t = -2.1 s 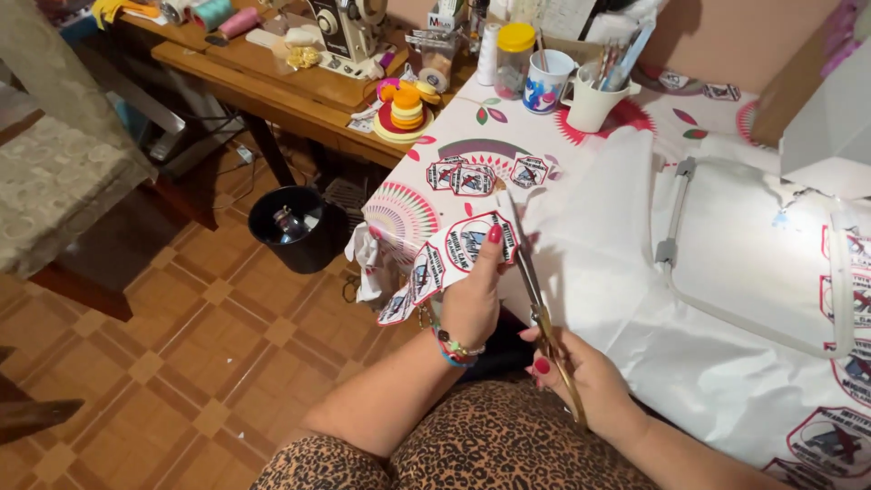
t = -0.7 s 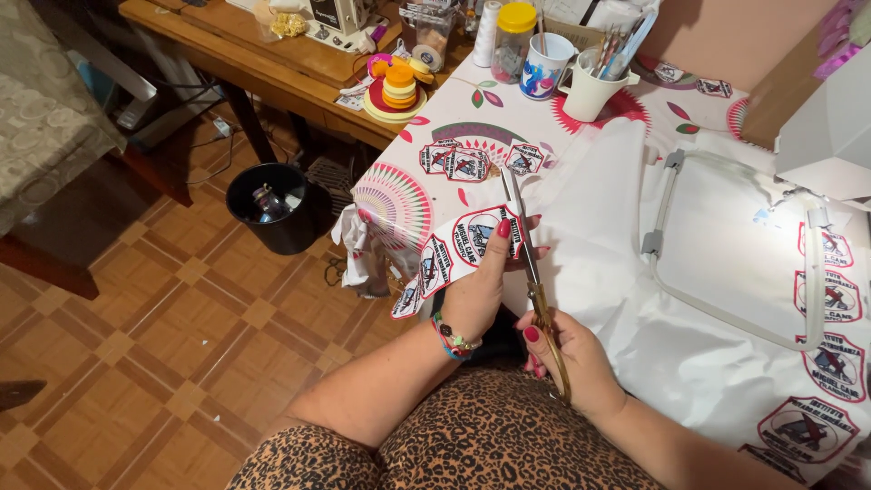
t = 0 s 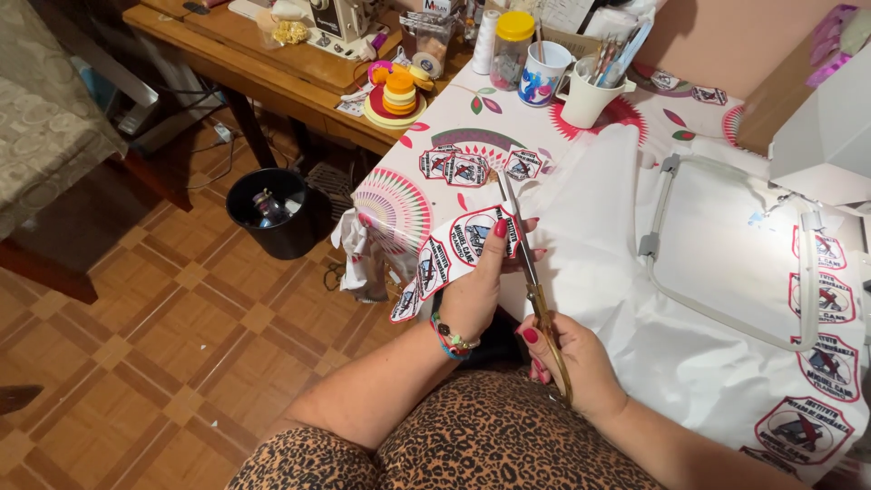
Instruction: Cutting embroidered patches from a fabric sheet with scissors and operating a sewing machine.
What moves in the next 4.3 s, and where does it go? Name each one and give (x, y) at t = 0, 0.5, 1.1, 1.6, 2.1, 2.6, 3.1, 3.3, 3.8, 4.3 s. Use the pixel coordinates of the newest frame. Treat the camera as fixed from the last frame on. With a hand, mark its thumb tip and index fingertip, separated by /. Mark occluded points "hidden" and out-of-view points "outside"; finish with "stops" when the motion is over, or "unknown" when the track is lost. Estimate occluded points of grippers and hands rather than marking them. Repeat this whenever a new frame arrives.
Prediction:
gold-handled scissors: (532, 284) (533, 284) (531, 281) (502, 254) (486, 239) (483, 236) (487, 280) stops
strip of embroidered patches: (449, 253) (450, 255) (455, 260) (437, 224) (421, 223) (406, 213) (388, 237) (395, 244) (400, 247) (404, 249)
left hand: (498, 222)/(537, 226) (504, 227)/(537, 229) (503, 233)/(539, 238) (489, 198)/(498, 216) (464, 207)/(474, 233) (442, 204)/(457, 234) (456, 237)/(445, 219) (457, 248)/(451, 236) (460, 249)/(456, 239) (458, 248)/(452, 228)
right hand: (526, 330)/(519, 334) (523, 328)/(516, 332) (519, 323)/(513, 333) (493, 280)/(483, 305) (478, 256)/(467, 283) (475, 245)/(463, 279) (499, 326)/(484, 325) (500, 328)/(487, 325) (502, 326)/(488, 328) (496, 325)/(484, 335)

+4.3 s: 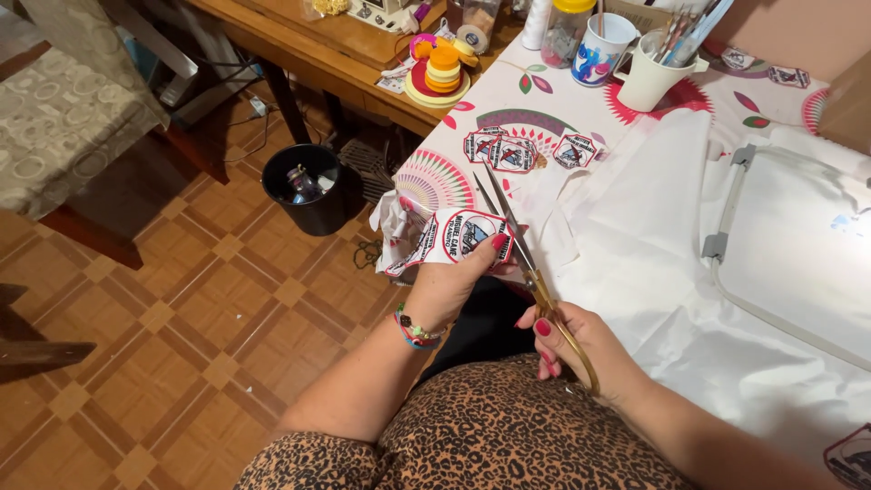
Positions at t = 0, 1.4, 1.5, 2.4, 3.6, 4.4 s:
gold-handled scissors: (531, 274) (528, 267) (527, 263) (514, 237) (539, 217) (544, 172)
strip of embroidered patches: (444, 237) (449, 241) (448, 237) (446, 215) (442, 201) (487, 164)
left hand: (500, 238)/(494, 217) (506, 235)/(510, 233) (502, 230)/(518, 224) (495, 209)/(493, 217) (483, 263)/(470, 245) (472, 200)/(469, 180)
right hand: (535, 321)/(520, 329) (527, 310)/(516, 323) (523, 303)/(512, 316) (508, 269)/(500, 291) (543, 244)/(521, 265) (557, 211)/(578, 205)

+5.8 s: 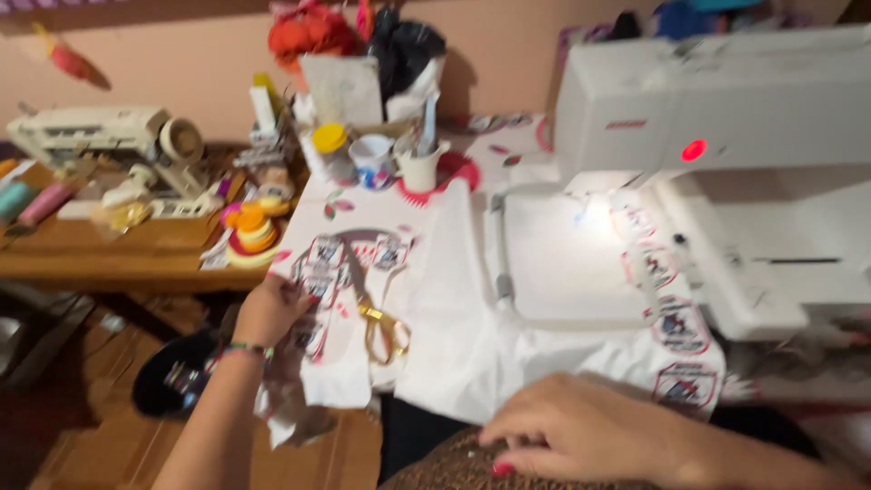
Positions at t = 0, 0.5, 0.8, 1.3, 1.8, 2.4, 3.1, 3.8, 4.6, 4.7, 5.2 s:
left hand: (311, 299)/(292, 292) (383, 340)/(382, 351) (396, 341)/(397, 346) unknown
right hand: (497, 458)/(482, 442) (675, 406)/(650, 401) (755, 409)/(720, 394) outside outside (737, 153)/(761, 75) stops

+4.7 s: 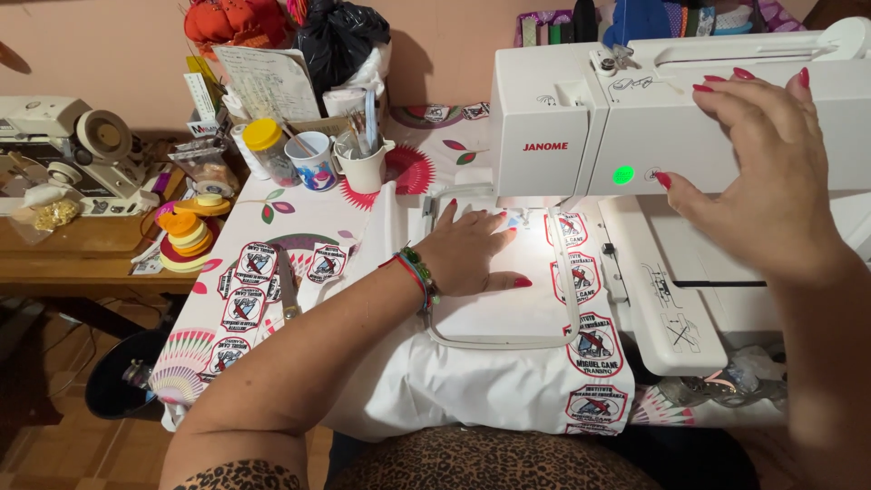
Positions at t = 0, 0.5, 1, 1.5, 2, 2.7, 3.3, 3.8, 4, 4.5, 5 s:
left hand: (525, 282)/(510, 232) (529, 283)/(515, 233) (542, 285)/(528, 237) (544, 284)/(526, 239) (549, 284)/(528, 239) (540, 276)/(505, 223) (629, 41)/(688, 38) (443, 95)/(437, 98) (473, 132)/(477, 147) (492, 130)/(496, 140) (472, 184)/(475, 188)
right hand: (668, 180)/(699, 94) (670, 178)/(700, 94) (674, 180)/(702, 94) (673, 179)/(702, 94) (673, 179)/(701, 95) (702, 60)/(691, 21) outside outside outside outside (688, 53)/(680, 32)

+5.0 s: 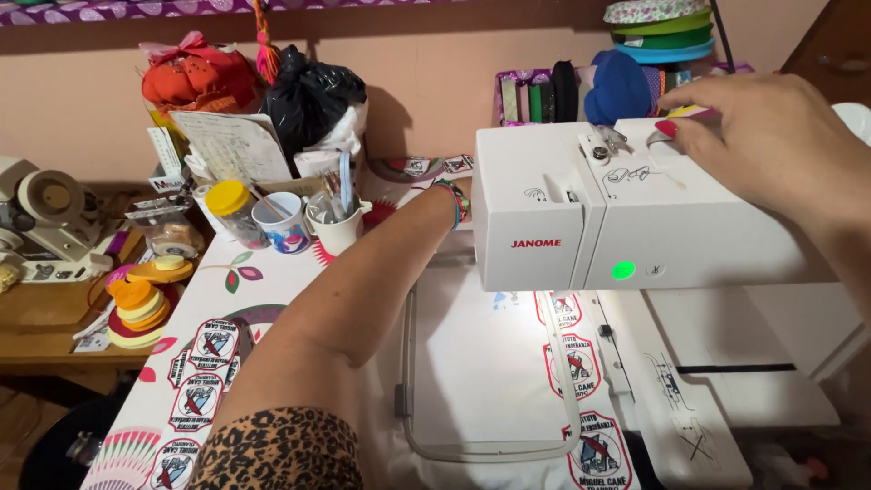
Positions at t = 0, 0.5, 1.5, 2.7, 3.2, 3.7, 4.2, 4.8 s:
left hand: (455, 240)/(459, 243) (479, 152)/(479, 154) (467, 28)/(488, 44) (402, 19)/(385, 31) (326, 4)/(312, 25) (458, 19)/(433, 27) (534, 20)/(524, 45) (555, 139)/(543, 130)
right hand: (675, 128)/(664, 105) (667, 125)/(659, 121) (666, 131)/(658, 119) (727, 22)/(755, 35) unknown

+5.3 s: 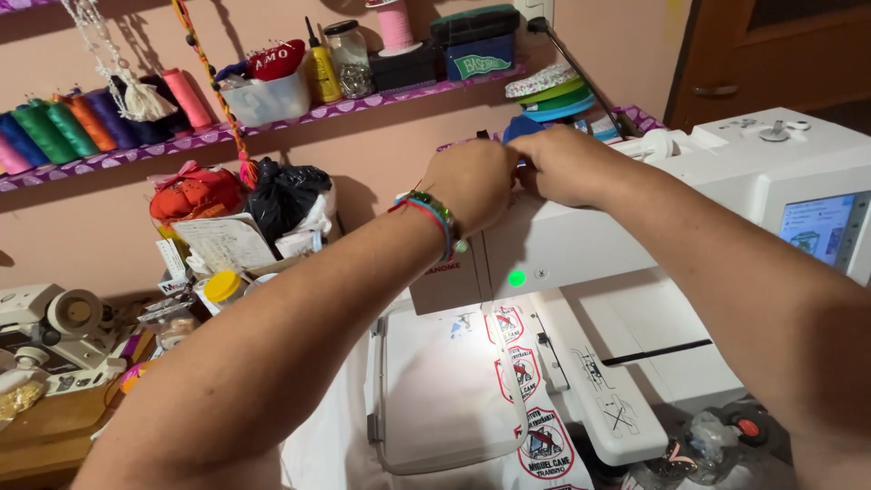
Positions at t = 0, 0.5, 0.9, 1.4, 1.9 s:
black embroidery thread: (486, 215) (486, 252) (485, 265) (481, 280) (478, 272)
left hand: (507, 181)/(507, 185) (453, 195)/(454, 184) (465, 252)/(462, 258) (465, 370)/(466, 374) (478, 234)/(467, 225)

